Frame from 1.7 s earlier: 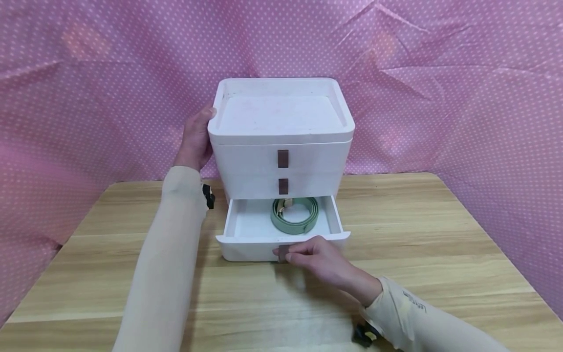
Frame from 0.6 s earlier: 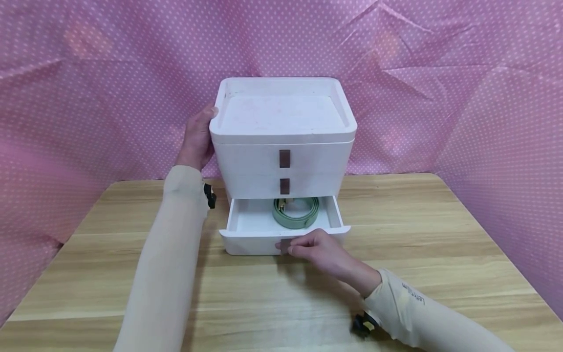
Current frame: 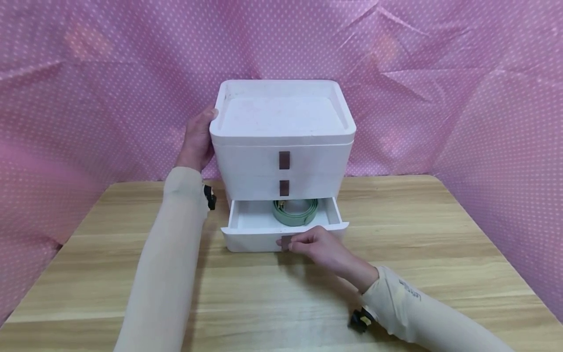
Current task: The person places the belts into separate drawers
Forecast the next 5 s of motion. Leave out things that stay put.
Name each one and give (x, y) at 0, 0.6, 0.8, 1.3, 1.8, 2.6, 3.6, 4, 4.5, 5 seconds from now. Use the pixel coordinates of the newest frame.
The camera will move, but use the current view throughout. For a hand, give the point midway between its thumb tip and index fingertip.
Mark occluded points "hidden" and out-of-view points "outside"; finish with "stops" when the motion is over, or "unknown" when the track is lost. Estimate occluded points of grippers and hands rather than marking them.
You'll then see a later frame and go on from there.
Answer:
white plastic drawer with brown pull tab: (274, 240) (274, 237) (274, 236) (274, 234) (273, 234) (274, 232) (274, 229) stops
right hand: (282, 248) (280, 245) (280, 244) (281, 242) (280, 240) (280, 238) (281, 235) stops

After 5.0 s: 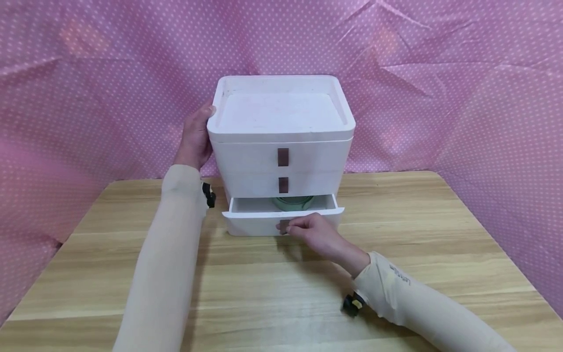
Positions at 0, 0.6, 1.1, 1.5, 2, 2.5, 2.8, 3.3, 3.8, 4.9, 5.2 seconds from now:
white plastic drawer with brown pull tab: (274, 224) (273, 222) (273, 221) (273, 220) (273, 218) (273, 218) (273, 216) (273, 215) (273, 215) stops
right hand: (280, 230) (279, 228) (278, 226) (279, 225) (279, 224) (279, 223) (280, 222) (280, 222) (280, 220) (280, 217) (280, 215)

